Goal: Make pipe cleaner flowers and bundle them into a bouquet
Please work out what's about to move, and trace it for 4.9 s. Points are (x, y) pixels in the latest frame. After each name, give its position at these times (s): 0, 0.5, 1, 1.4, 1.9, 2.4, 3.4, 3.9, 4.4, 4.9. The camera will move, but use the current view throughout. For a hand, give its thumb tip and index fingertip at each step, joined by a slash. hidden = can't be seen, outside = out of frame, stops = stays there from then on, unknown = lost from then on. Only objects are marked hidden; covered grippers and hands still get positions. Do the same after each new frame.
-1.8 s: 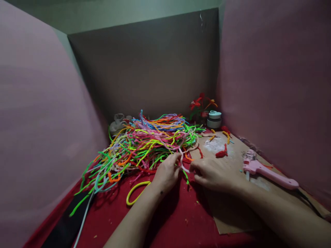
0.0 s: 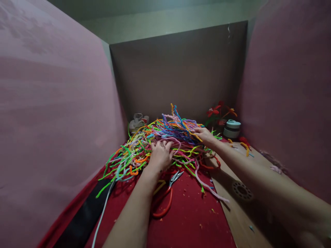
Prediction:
orange pipe cleaner: (185, 127) (177, 142) (177, 141) (177, 139) (178, 137) (178, 134) (209, 139) (215, 146) (205, 149) (203, 137)
left hand: (174, 151)/(174, 144) (159, 147)/(160, 142) (155, 142)/(158, 138) (155, 136)/(156, 131) (171, 151)/(173, 139) (170, 150)/(170, 138) (187, 141)/(187, 137) (204, 165)/(195, 171) (188, 163)/(182, 169) (157, 136)/(156, 136)
right hand: (188, 133)/(188, 136) (186, 141)/(183, 142) (188, 145)/(183, 140) (175, 132)/(180, 134) (179, 145)/(176, 146) (184, 136)/(180, 136) (205, 142)/(207, 140) (219, 134)/(221, 135) (219, 137)/(219, 137) (219, 139)/(223, 139)

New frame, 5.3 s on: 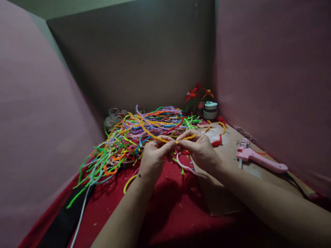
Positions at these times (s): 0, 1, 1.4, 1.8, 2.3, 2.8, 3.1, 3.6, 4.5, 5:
orange pipe cleaner: (159, 139) (155, 132) (165, 125) (166, 122) (197, 120) (198, 126) (202, 125) (205, 127) (212, 133) (225, 134)
scissors with red and yellow handles: (132, 181) (132, 181) (132, 181) (132, 181) (132, 181) (132, 181) (132, 181) (132, 181) (145, 178) (169, 160)
left hand: (175, 142)/(175, 143) (173, 147)/(173, 147) (173, 145)/(174, 148) (176, 149)/(175, 150) (176, 148)/(173, 144) (177, 148)/(172, 143) (175, 147)/(172, 146) (164, 151)/(161, 155) (154, 178)/(151, 166) (160, 164)/(164, 149)
right hand: (179, 141)/(180, 140) (177, 153)/(175, 152) (175, 154)/(176, 154) (174, 154)/(175, 155) (174, 151)/(176, 149) (173, 147)/(177, 148) (175, 145)/(180, 147) (177, 143)/(181, 145) (180, 141)/(182, 144) (184, 136)/(183, 139)

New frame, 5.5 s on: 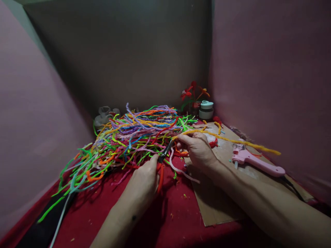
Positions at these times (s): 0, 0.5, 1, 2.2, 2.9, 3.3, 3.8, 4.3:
orange pipe cleaner: (222, 138) (225, 134) (223, 130) (222, 132) (209, 137) (209, 134) (212, 134) (214, 135)
left hand: (156, 170)/(161, 155) (153, 170)/(158, 153) (153, 171)/(158, 155) (151, 172)/(155, 155) (152, 173)/(155, 158) (150, 173)/(155, 157) (151, 172)/(153, 155) (152, 174)/(154, 158)
right hand: (178, 136)/(178, 139) (177, 142)/(178, 144) (179, 141)/(181, 144) (177, 143)/(179, 144) (173, 139)/(174, 143) (172, 141)/(173, 147) stops

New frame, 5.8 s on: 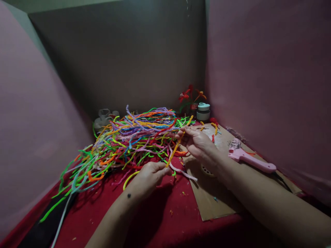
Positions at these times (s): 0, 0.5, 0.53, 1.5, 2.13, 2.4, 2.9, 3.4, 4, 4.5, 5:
orange pipe cleaner: (179, 141) (184, 150) (184, 151) (188, 188) (192, 184) (193, 187) (196, 179) (195, 178) (199, 175) (200, 176) (205, 175)
scissors with red and yellow handles: (132, 178) (132, 178) (132, 178) (132, 178) (132, 178) (132, 178) (145, 178) (148, 173) (154, 161) stops
left hand: (172, 168)/(172, 179) (175, 173)/(172, 185) (175, 174)/(172, 186) (159, 153)/(161, 160) (159, 158)/(159, 152) (160, 158)/(155, 168) (146, 177)/(140, 179) (144, 176)/(148, 172) (146, 167)/(153, 156) (142, 167)/(151, 154) (146, 169)/(153, 156)
right hand: (184, 127)/(185, 127) (188, 125)/(188, 124) (187, 124)/(187, 124) (161, 163)/(165, 166) (165, 158)/(168, 164) (163, 165)/(165, 173) (168, 151)/(170, 153) (169, 148)/(172, 151) (174, 148)/(172, 152) (174, 149)/(173, 151) (176, 150)/(177, 150)

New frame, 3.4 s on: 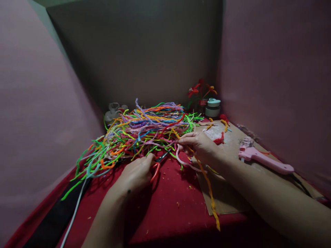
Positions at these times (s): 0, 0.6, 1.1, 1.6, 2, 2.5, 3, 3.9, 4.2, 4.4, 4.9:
orange pipe cleaner: (203, 172) (208, 170) (209, 170) (214, 170) (215, 171) (215, 171) (214, 171) (207, 171) (205, 178) (209, 183) (200, 184)
scissors with red and yellow handles: (157, 165) (163, 153) (164, 152) (165, 152) (165, 156) (166, 155) (167, 156) (147, 149) (145, 151) stops
left hand: (152, 167)/(156, 164) (154, 159)/(160, 149) (151, 159)/(159, 147) (154, 160)/(161, 149) (157, 162)/(163, 151) (154, 163)/(161, 151) (155, 163)/(162, 151) (163, 150)/(156, 141) (165, 150)/(157, 141) (168, 154)/(158, 141) (165, 153)/(157, 139)
right hand: (178, 142)/(181, 145) (183, 142)/(180, 146) (182, 143)/(182, 144) (185, 143)/(185, 144) (184, 141)/(186, 142) (183, 143)/(186, 144) (183, 144)/(187, 145) (177, 142)/(179, 146) (171, 157)/(171, 160) (171, 159)/(171, 164) (167, 160)/(169, 167)

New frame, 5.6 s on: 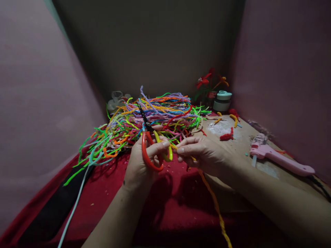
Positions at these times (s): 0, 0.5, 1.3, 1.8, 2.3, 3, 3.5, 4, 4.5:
orange pipe cleaner: (205, 180) (211, 167) (214, 165) (213, 165) (213, 166) (207, 170) (198, 164) (194, 162) (192, 143)
scissors with red and yellow handles: (150, 136) (172, 142) (172, 143) (175, 145) (176, 147) (163, 154) (164, 157) (162, 159) (162, 159)
left hand: (169, 142)/(163, 127) (166, 152)/(171, 138) (162, 152)/(167, 138) (164, 153)/(168, 139) (165, 156)/(168, 145) (161, 156)/(160, 155) (162, 156)/(163, 154) (198, 166)/(205, 160) (179, 131)/(192, 130)
right hand: (177, 153)/(179, 154) (187, 133)/(189, 135) (190, 132)/(192, 131) (190, 132)/(190, 131) (190, 132)/(190, 131) (195, 120)/(198, 121) (194, 123)/(196, 120) (198, 121)/(205, 123) (196, 123)/(201, 122)

